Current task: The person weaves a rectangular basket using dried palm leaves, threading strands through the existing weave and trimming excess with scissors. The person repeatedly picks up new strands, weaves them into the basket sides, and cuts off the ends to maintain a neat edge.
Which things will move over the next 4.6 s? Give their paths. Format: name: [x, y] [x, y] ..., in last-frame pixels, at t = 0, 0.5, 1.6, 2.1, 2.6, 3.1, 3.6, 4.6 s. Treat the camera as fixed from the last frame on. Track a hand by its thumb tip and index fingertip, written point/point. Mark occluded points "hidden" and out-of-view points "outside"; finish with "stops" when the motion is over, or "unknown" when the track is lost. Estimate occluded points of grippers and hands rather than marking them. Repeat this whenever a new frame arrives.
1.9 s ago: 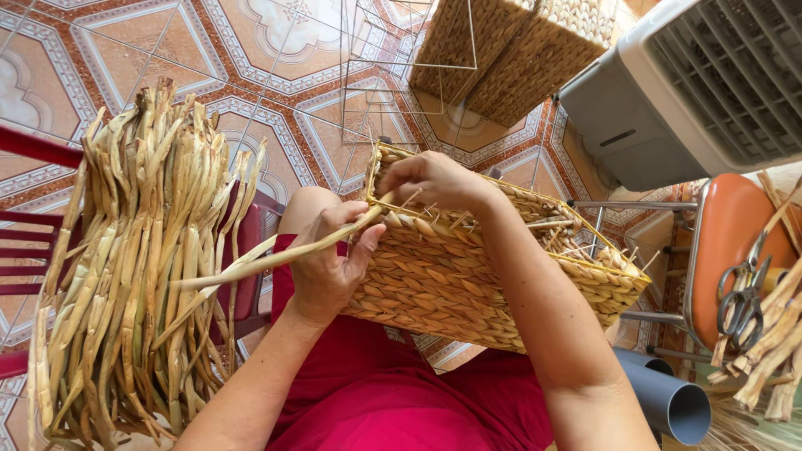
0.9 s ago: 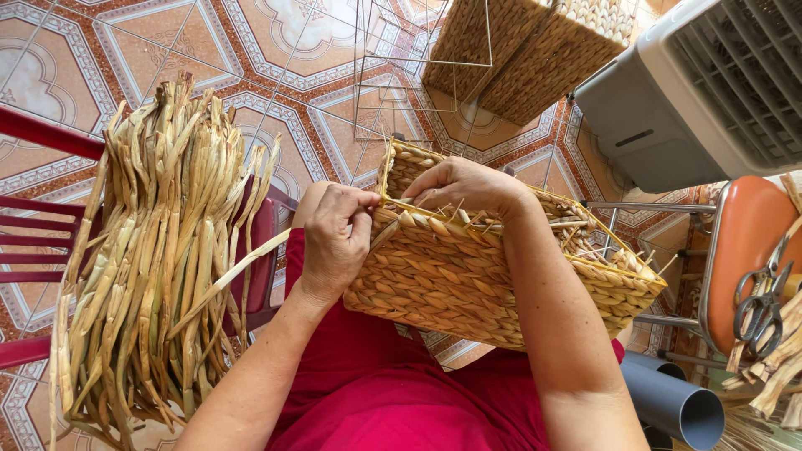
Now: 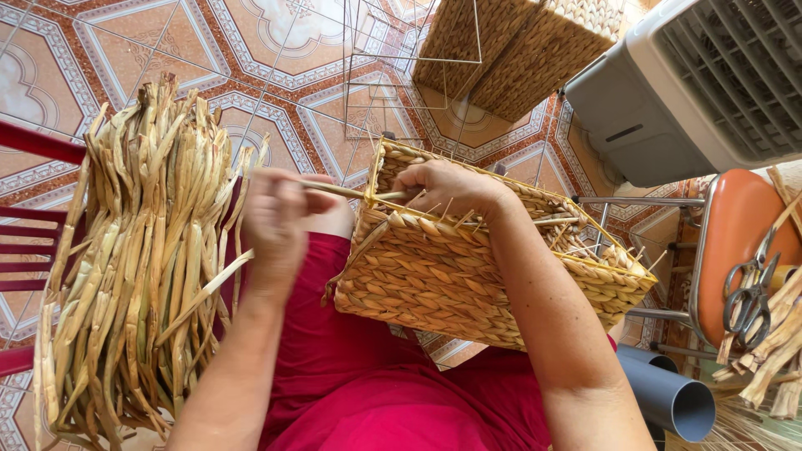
rectangular woven basket with yellow wire rim: [479, 261] [474, 256] [472, 258] [489, 260] [508, 265] [517, 270] [504, 275] [496, 266]
black-handled scissors: [757, 297] [757, 297] [757, 297] [778, 295] [790, 313] [709, 352] [674, 312] [696, 318]
long dried palm leaf strand: [323, 188] [173, 180] [291, 172] stops
left hand: [283, 176]/[291, 179] [143, 201]/[178, 174] [351, 233]/[345, 191] [337, 226]/[333, 213] [357, 238]/[340, 203] [567, 263]/[586, 226] [679, 258]/[651, 240] [650, 243]/[630, 228]
right hand: [400, 212]/[400, 202] [392, 170]/[386, 169] [608, 328]/[611, 311] [768, 315]/[791, 310] [793, 321]/outside [715, 373]/[737, 327] [696, 350]/[693, 293] [710, 357]/[714, 300]

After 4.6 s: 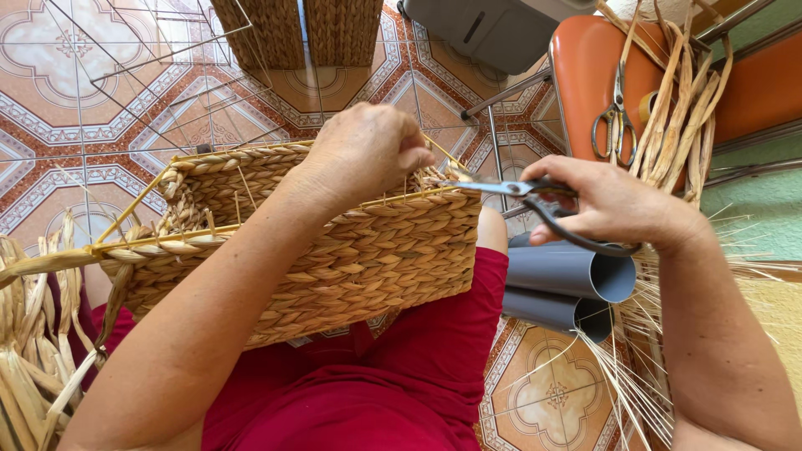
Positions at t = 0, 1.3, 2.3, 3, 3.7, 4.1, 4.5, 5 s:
rectangular woven basket with yellow wire rim: [332, 244] [328, 250] [320, 248] [312, 251] [312, 248] [311, 246] [303, 249] [305, 250]
black-handled scissors: [536, 200] [459, 207] [462, 217] [432, 210] [398, 218] [363, 224] [324, 232] [328, 229]
left hand: [430, 158]/[412, 151] [402, 180]/[394, 175] [383, 189]/[351, 183] [346, 183]/[349, 177] [345, 158]/[339, 163] [298, 187]/[294, 184] [294, 204]/[292, 201] [296, 196]/[290, 197]
right hand: [525, 242]/[522, 181] [467, 243]/[463, 185] [471, 256]/[474, 188] [459, 242]/[459, 177] [437, 234]/[421, 191] [401, 262]/[402, 192] [369, 265]/[373, 199] [376, 252]/[369, 199]

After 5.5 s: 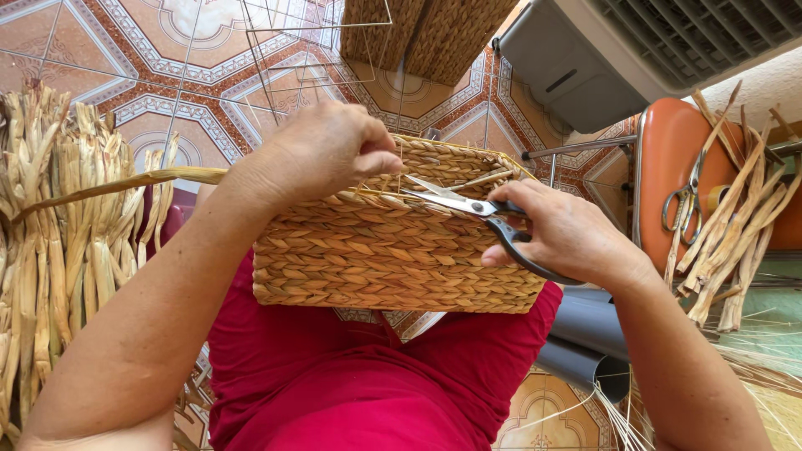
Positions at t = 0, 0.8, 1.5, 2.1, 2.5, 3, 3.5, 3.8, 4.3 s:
rectangular woven basket with yellow wire rim: [399, 228] [387, 229] [385, 234] [390, 233] [388, 231] [383, 238] [410, 226] [422, 234] [420, 227]
black-handled scissors: [489, 214] [458, 212] [427, 201] [422, 201] [452, 195] [393, 192] [554, 180] [710, 211] [708, 209]
left hand: [395, 165]/[389, 155] [388, 135]/[381, 129] [378, 179]/[372, 172] [359, 174]/[344, 166] [330, 152]/[306, 145] [330, 166]/[324, 161] [288, 152]/[281, 112] [288, 195]/[292, 159] [273, 195]/[284, 179]
right hand: [481, 262]/[493, 199] [450, 249]/[459, 200] [417, 247]/[428, 195] [420, 231]/[422, 191] [430, 246]/[447, 189] [378, 234]/[395, 183] [516, 184]/[533, 150] [681, 209]/[697, 202] [692, 220]/[728, 202]

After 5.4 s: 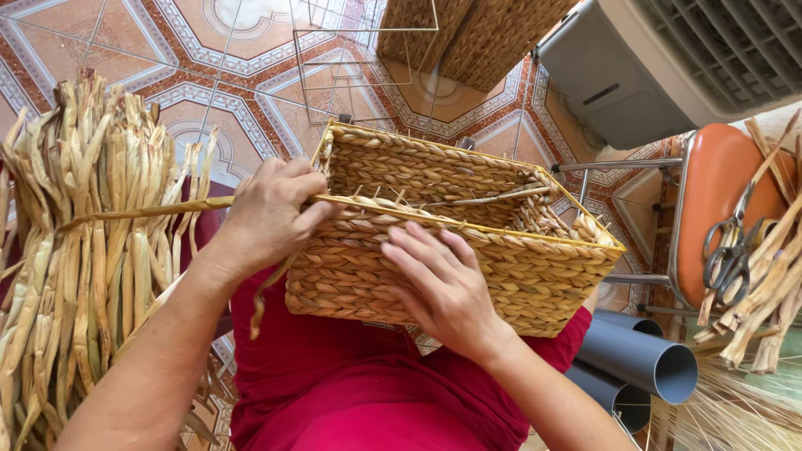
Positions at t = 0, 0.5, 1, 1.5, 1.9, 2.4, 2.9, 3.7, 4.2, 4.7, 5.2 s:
rectangular woven basket with yellow wire rim: [445, 232] [460, 231] [470, 239] [462, 241] [455, 240] [460, 241] [467, 240] [455, 240] [444, 225] [474, 261] [501, 349]
long dried palm leaf strand: [169, 209] [193, 190] [193, 190] [193, 190] [193, 190] [193, 190] [193, 190] [193, 190] [176, 190] [338, 176] [472, 397]
left hand: [337, 205]/[324, 195] [368, 202]/[383, 162] [449, 218]/[450, 201] [520, 235]/[500, 220] [507, 230]/[485, 228] [520, 225]/[513, 218] [521, 229]/[523, 221] [322, 233]/[291, 213] [309, 191]/[301, 185] [254, 146]/[260, 136] [333, 369]/[353, 265]
right hand: [397, 281]/[394, 238] [427, 282]/[439, 230] [426, 280]/[446, 231] [508, 284]/[540, 244] [498, 275]/[528, 236] [565, 283]/[587, 255] [614, 267]/[609, 257] [350, 200]/[339, 170] [334, 181]/[329, 169] [469, 189]/[474, 181] [686, 348]/[695, 349]

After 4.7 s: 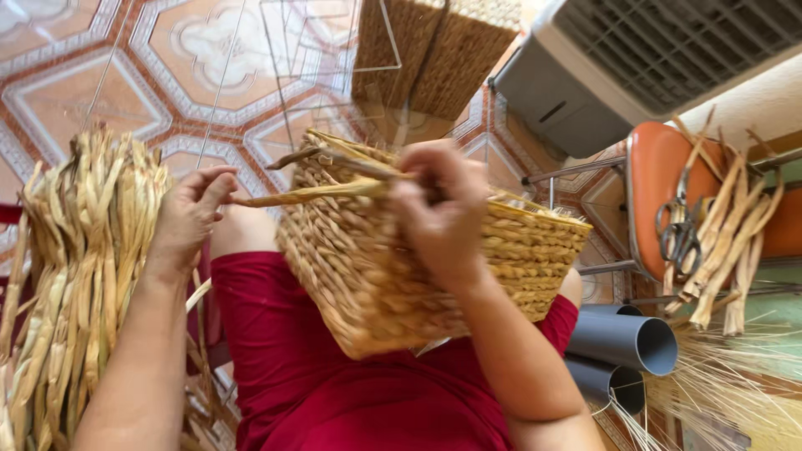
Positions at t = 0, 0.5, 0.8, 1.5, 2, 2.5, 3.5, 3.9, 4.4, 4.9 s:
rectangular woven basket with yellow wire rim: [420, 244] [455, 321] [460, 326] [445, 304] [463, 316] [446, 304] [440, 303] [449, 313] [445, 307] [459, 308]
long dried palm leaf strand: [307, 194] [441, 376] [441, 376] [478, 384] [519, 331] [470, 368] [364, 225] [379, 272] [355, 303] [350, 310]
left hand: [232, 177]/[238, 170] [302, 348]/[321, 266] [317, 390]/[325, 312] [481, 392]/[506, 376] [588, 380]/[610, 365] [489, 348]/[495, 326] [513, 323]/[533, 297] [531, 366]/[546, 332] [444, 342]/[446, 315] [509, 363]/[520, 348]
right hand: [408, 184]/[409, 176] [619, 304]/[625, 302] [634, 312]/[629, 311] [579, 328]/[587, 316] [576, 326]/[580, 320] [570, 313]/[577, 310] [556, 327]/[568, 324] [557, 328]/[552, 320] [553, 324]/[567, 323] [541, 350]/[550, 330]

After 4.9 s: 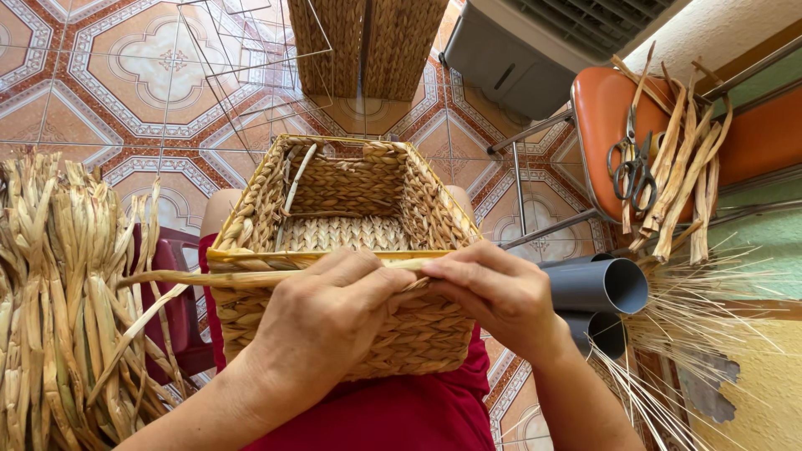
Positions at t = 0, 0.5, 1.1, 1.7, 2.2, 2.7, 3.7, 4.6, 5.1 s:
long dried palm leaf strand: [263, 279] [423, 295] [431, 286] [378, 333] [378, 334] [382, 332] hidden [361, 345] [357, 345]
left hand: [396, 294]/[400, 276] [411, 315]/[402, 292] [431, 280]/[425, 267] [385, 283]/[388, 262] [380, 279]/[396, 254] [393, 286]/[398, 263] [430, 267]/[422, 244] [425, 266]/[422, 255] [418, 261]/[418, 253]
right hand: [440, 281]/[440, 259] [437, 265]/[437, 251] [456, 218]/[439, 210] [411, 251]/[410, 250] [411, 230]/[392, 220] [505, 284]/[474, 200] [434, 286]/[476, 264] [443, 267]/[455, 259] [442, 286]/[434, 265]

